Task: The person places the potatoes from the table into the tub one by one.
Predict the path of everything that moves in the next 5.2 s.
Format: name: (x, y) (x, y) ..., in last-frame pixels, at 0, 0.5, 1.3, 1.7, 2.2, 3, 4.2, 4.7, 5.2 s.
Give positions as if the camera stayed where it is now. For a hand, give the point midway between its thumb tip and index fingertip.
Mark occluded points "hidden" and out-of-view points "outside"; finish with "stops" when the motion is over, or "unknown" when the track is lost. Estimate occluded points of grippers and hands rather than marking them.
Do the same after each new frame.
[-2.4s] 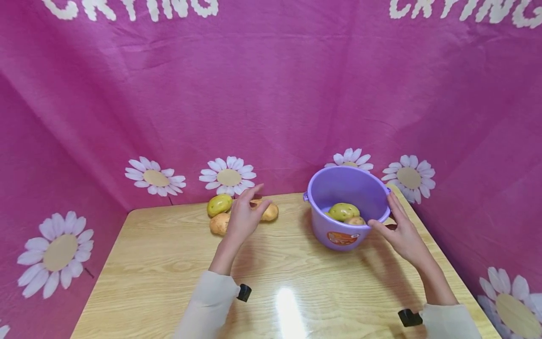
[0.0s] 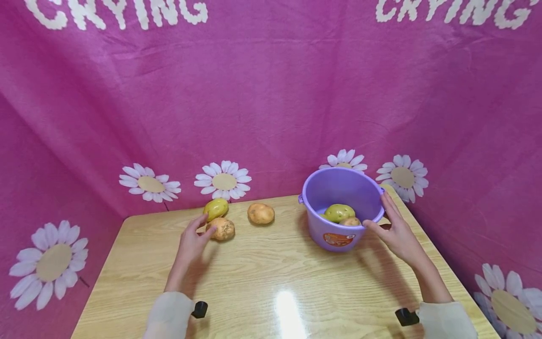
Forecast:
blemished brown potato: (222, 229) (222, 229) (222, 226) (222, 225) (222, 224) (221, 217) (215, 205) (216, 204) (225, 199)
left hand: (218, 218) (221, 220) (225, 224) (225, 223) (225, 222) (225, 215) (220, 201) (220, 200) (230, 196)

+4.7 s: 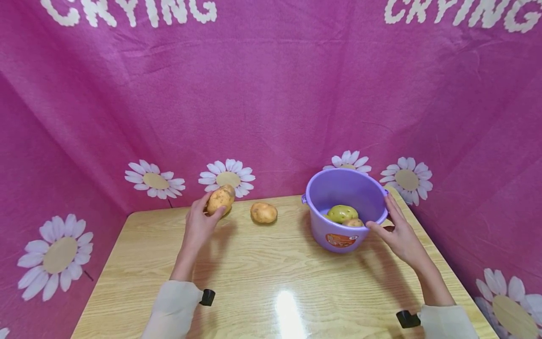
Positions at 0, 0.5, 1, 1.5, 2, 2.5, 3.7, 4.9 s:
blemished brown potato: (220, 202) (229, 197) (249, 193) (270, 190) (292, 187) (314, 187) (327, 203) (327, 203)
left hand: (224, 198) (234, 195) (252, 191) (273, 188) (295, 185) (315, 184) (323, 189) (269, 190)

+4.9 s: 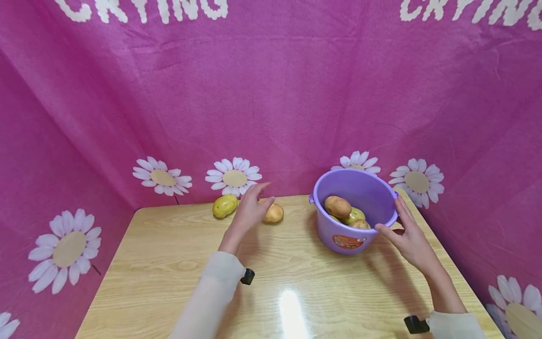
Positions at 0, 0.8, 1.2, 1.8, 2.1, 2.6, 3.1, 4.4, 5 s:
smooth tan potato: (272, 213) (272, 213) (272, 213) (271, 210) (271, 209) (270, 212) (269, 211) (272, 206) (282, 207)
left hand: (276, 189) (267, 200) (271, 204) (271, 207) (272, 207) (272, 209) (271, 208) (274, 203) (284, 204)

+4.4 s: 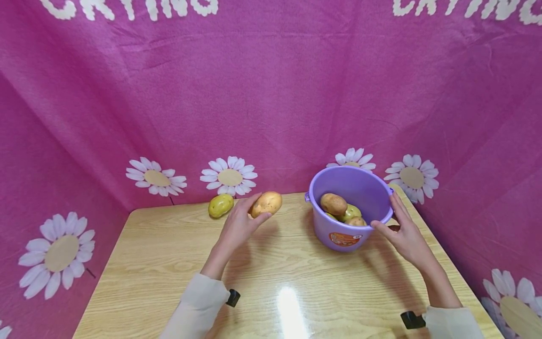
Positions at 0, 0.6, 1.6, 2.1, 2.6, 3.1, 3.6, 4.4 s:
smooth tan potato: (267, 205) (277, 206) (323, 203) (344, 204) (357, 204) (342, 217) stops
left hand: (269, 202) (280, 203) (323, 200) (346, 202) (358, 201) (355, 204) (346, 201) (290, 192)

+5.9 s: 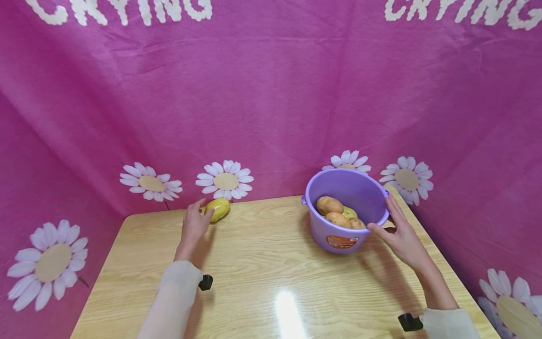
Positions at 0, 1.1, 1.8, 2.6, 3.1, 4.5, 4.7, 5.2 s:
yellow-green potato: (217, 210) (222, 211) (225, 217) (232, 220) (232, 218) (224, 214) (226, 214) (238, 213)
left hand: (215, 202) (225, 209) (229, 215) (235, 215) (236, 213) (228, 210) (229, 211) (241, 209)

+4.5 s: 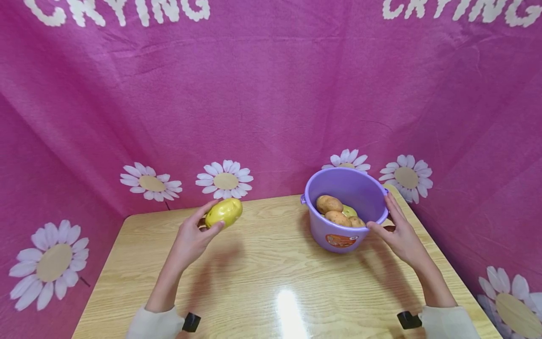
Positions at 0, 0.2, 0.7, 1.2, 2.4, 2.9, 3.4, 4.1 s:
yellow-green potato: (224, 214) (226, 214) (238, 213) (253, 208) (314, 198) (332, 194) (344, 192) (353, 203)
left hand: (227, 209) (229, 210) (240, 209) (256, 205) (313, 194) (331, 190) (343, 186) (342, 191)

